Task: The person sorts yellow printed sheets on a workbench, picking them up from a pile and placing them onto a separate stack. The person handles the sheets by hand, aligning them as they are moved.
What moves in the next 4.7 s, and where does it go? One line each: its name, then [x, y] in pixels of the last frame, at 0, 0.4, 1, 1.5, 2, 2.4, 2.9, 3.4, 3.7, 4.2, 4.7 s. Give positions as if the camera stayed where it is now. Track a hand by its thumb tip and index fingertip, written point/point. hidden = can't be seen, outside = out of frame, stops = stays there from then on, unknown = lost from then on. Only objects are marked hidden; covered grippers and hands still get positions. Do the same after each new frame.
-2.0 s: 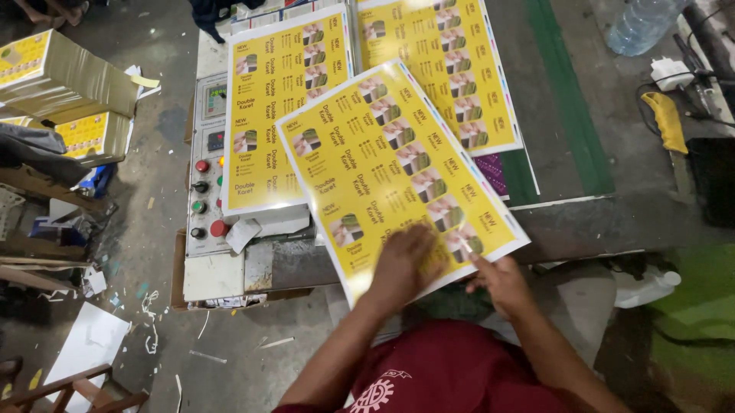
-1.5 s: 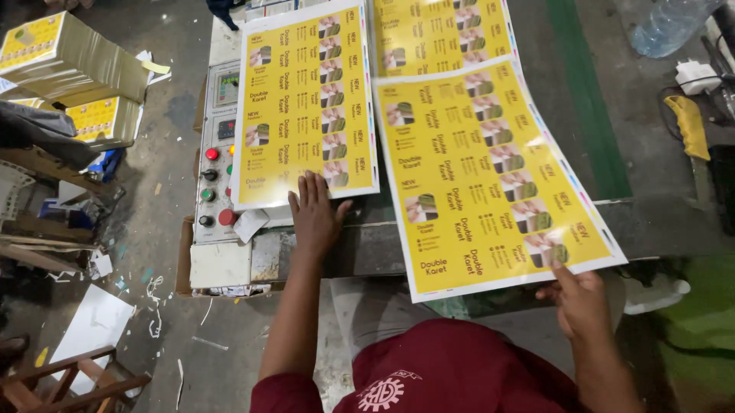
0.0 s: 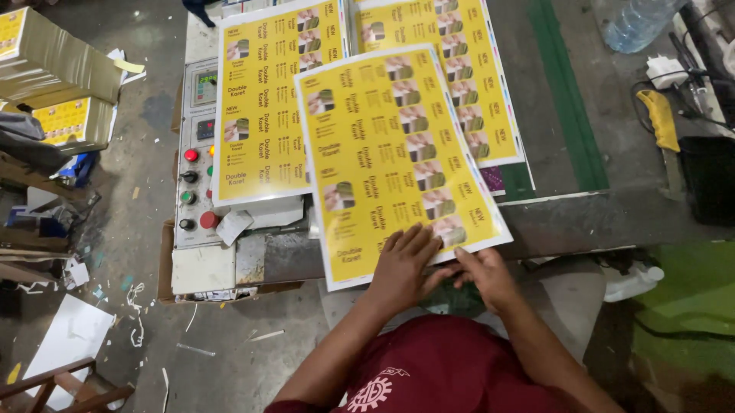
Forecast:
yellow printed sheet: [396, 166] [449, 176] [470, 173] [442, 141] [363, 40] [363, 40] [363, 40] [363, 40] [363, 40] [363, 40] hidden
yellow printed sheet: [273, 101] [287, 101] [297, 136] [295, 143] [307, 191] [316, 202] [383, 188] [429, 162] [422, 149] [396, 113] [314, 75]
yellow printed sheet: hidden hidden [221, 132] [221, 132] [221, 132] [221, 132] [236, 130] [254, 139] [254, 139] [247, 161] [344, 185]
left hand: [450, 273]/[440, 240] [349, 186]/[320, 162] [306, 202]/[302, 191] [318, 204]/[318, 196] [413, 263]/[412, 235] [421, 252]/[413, 223] [337, 196]/[299, 171] [300, 209]/[295, 196] [299, 210]/[297, 199] [310, 219]/[310, 213] [442, 273]/[435, 243]
right hand: [459, 253]/[457, 242] [515, 262]/[513, 254] [541, 276]/[537, 273] [501, 229]/[500, 220] [471, 260]/[465, 247] [483, 237]/[472, 235] [530, 251]/[529, 239] [539, 256]/[537, 251] [534, 236]/[531, 236] [493, 175]/[492, 168] [459, 240]/[457, 232]

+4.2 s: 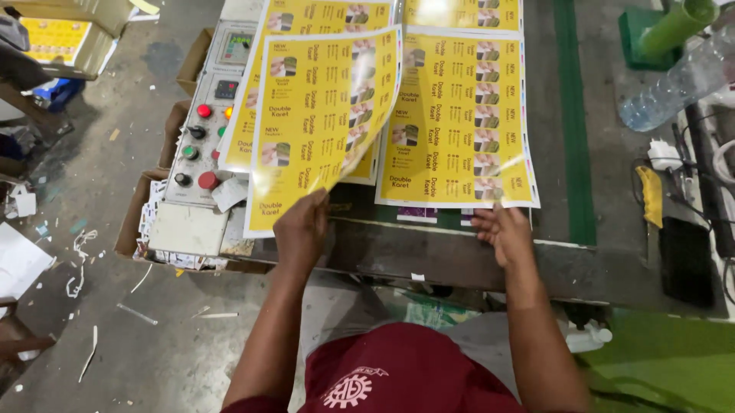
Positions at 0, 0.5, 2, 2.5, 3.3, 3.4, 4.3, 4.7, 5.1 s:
yellow printed sheet: [459, 120] [472, 58] [472, 58] hidden hidden hidden hidden hidden hidden
yellow printed sheet: [324, 124] [409, 173] [463, 71] [463, 71] [463, 71] [463, 71] [463, 71] hidden hidden
yellow printed sheet: [250, 92] [250, 92] [348, 150] [422, 190] [487, 207] [478, 205] [460, 129] stops
yellow printed sheet: hidden hidden [265, 77] [265, 77] [323, 111] [322, 117] [360, 163] [412, 188] [479, 201]
yellow printed sheet: hidden hidden hidden hidden [366, 151] [366, 151] [366, 151] [366, 151] [316, 92]
left hand: [324, 201]/[326, 195] [438, 285]/[436, 255] [372, 229]/[376, 221] [412, 244]/[409, 226] [320, 180]/[321, 175] [326, 187]/[326, 182] [404, 247]/[404, 239] [421, 257]/[416, 230] [354, 197]/[326, 161]
right hand: [499, 205]/[498, 199] [453, 258]/[452, 250] [481, 263]/[480, 250] [494, 279]/[492, 271] [539, 308]/[535, 303] [530, 305]/[527, 300] [477, 276]/[475, 260] [479, 276]/[477, 271] [532, 300]/[530, 291]

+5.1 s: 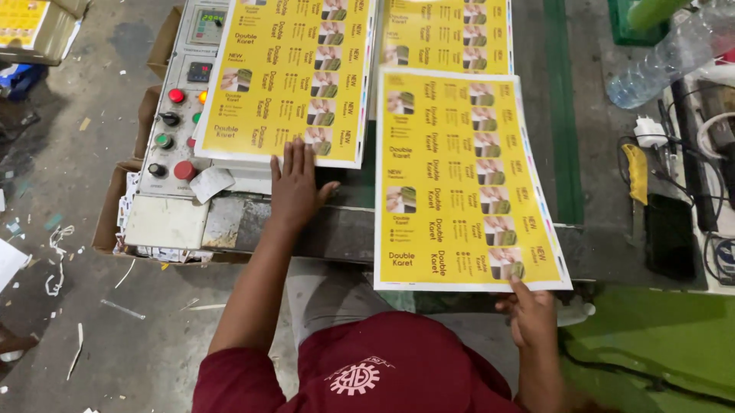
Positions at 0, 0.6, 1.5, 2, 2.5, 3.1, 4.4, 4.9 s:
yellow printed sheet: [462, 181] [451, 184] [447, 26] [447, 26] [447, 26] [447, 26] [447, 26] hidden
yellow printed sheet: [289, 71] [298, 101] [346, 147] [403, 166] [457, 176] [464, 175] outside outside
yellow printed sheet: hidden [256, 64] [256, 64] [256, 64] [287, 62] [284, 68] [284, 49] [390, 101]
left hand: [336, 183]/[305, 147] [300, 169]/[300, 167] [399, 239]/[399, 234] [382, 222]/[382, 205] [336, 176]/[313, 147] [316, 160]/[314, 152] [357, 187]/[354, 189] [382, 215]/[385, 207]
right hand: [516, 279]/[514, 271] [498, 282]/[492, 276] [445, 262]/[443, 244] [487, 261]/[483, 255] [521, 278]/[517, 269] [526, 281]/[525, 271] [428, 189]/[426, 178] [472, 227]/[474, 221]

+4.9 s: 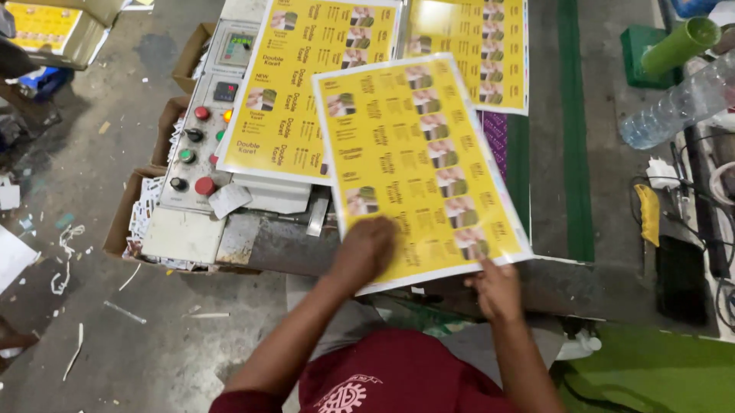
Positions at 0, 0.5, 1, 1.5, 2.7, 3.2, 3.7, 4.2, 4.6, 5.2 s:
yellow printed sheet: [416, 172] [486, 175] [483, 114] [483, 114] [483, 114] [483, 114] hidden hidden hidden hidden
yellow printed sheet: [304, 83] [311, 91] [314, 90] [372, 179] [460, 162] [504, 103] stops
yellow printed sheet: hidden hidden hidden [276, 73] [311, 99] [356, 149] [469, 208] [533, 230] [526, 206] [481, 57]
yellow printed sheet: hidden hidden hidden hidden hidden [267, 73] [267, 73] [336, 103] [328, 104] [322, 111]
left hand: [393, 242]/[396, 234] [345, 193]/[332, 162] [334, 184]/[337, 170] [443, 270]/[433, 241] [341, 190]/[339, 176] [385, 242]/[387, 230] [407, 238]/[409, 225] [347, 206]/[346, 187] [340, 191]/[334, 194] [340, 192]/[340, 184]
right hand: [482, 255]/[484, 249] [509, 256]/[509, 253] [493, 214]/[490, 208] [446, 257]/[436, 249] [501, 244]/[504, 240] [471, 263]/[468, 251] [499, 282]/[495, 279] [537, 317]/[531, 314] [497, 290]/[487, 295] [493, 258]/[493, 246]

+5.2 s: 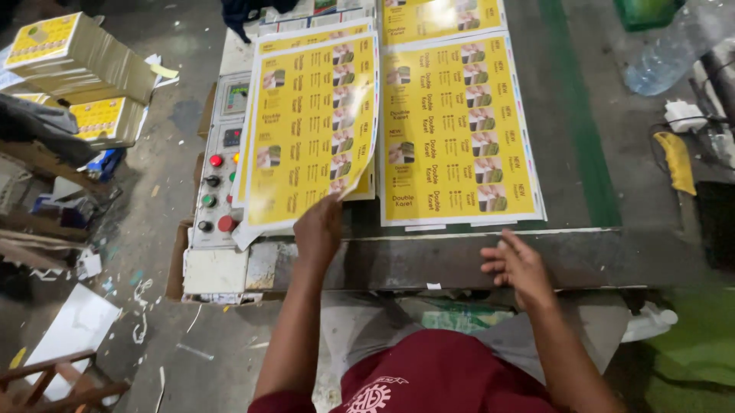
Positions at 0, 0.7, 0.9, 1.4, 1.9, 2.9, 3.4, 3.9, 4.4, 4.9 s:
yellow printed sheet: [310, 135] [409, 194] [446, 193] [468, 193] [452, 156] [442, 54] stops
yellow printed sheet: [310, 38] [310, 38] [310, 38] [304, 129] [316, 145] [468, 212] [497, 206] [452, 176] [431, 46] [431, 46]
yellow printed sheet: hidden hidden hidden hidden [246, 152] [246, 152] [310, 126] [297, 150] [341, 194] [445, 219]
left hand: [338, 206]/[338, 199] [407, 247]/[402, 246] [360, 215]/[350, 197] [326, 207]/[324, 200] [333, 216]/[334, 207] [396, 227]/[394, 214] [344, 215]/[338, 192] [320, 223]/[319, 211] [403, 273]/[404, 263] [454, 278]/[454, 248]
right hand: [505, 245]/[506, 233] [508, 261]/[502, 256] [545, 264]/[540, 260] [554, 289]/[547, 288] [511, 240]/[510, 232] [544, 285]/[537, 279] [558, 300]/[549, 299] [506, 261]/[503, 254] [483, 273]/[477, 264] [536, 288]/[526, 279]

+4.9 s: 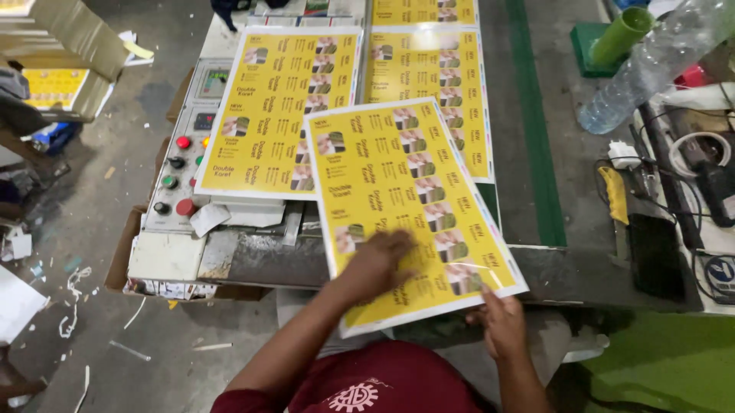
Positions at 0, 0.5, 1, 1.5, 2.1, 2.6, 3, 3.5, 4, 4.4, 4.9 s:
yellow printed sheet: [408, 215] [441, 213] [416, 189] [420, 71] [420, 71] [420, 71] [420, 71] [420, 71] hidden hidden hidden
yellow printed sheet: [285, 109] [284, 115] [274, 120] [275, 145] [388, 216] [458, 219] [418, 196] [382, 154] [410, 94] stops
yellow printed sheet: hidden hidden [321, 163] [321, 163] [321, 163] [292, 116] [279, 119] [265, 131] [362, 195] [418, 208] [452, 205]
yellow printed sheet: hidden hidden hidden hidden hidden hidden [275, 104] [275, 104] [275, 104] [275, 104] [286, 118]
left hand: [410, 273]/[413, 245] [320, 213]/[306, 189] [284, 194]/[281, 189] [320, 224]/[320, 225] [407, 264]/[400, 262] [325, 215]/[301, 187] [288, 190]/[286, 184] [294, 206]/[295, 205] [419, 294]/[423, 270] [363, 229]/[361, 218] [321, 209]/[313, 186]
right hand: [486, 292]/[479, 283] [502, 301]/[494, 297] [477, 288]/[475, 282] [479, 245]/[480, 237] [474, 299]/[467, 294] [525, 322]/[519, 315] [502, 308]/[495, 307] [478, 260]/[481, 252] [433, 296]/[423, 296] [490, 295]/[484, 287] [510, 297]/[505, 290]

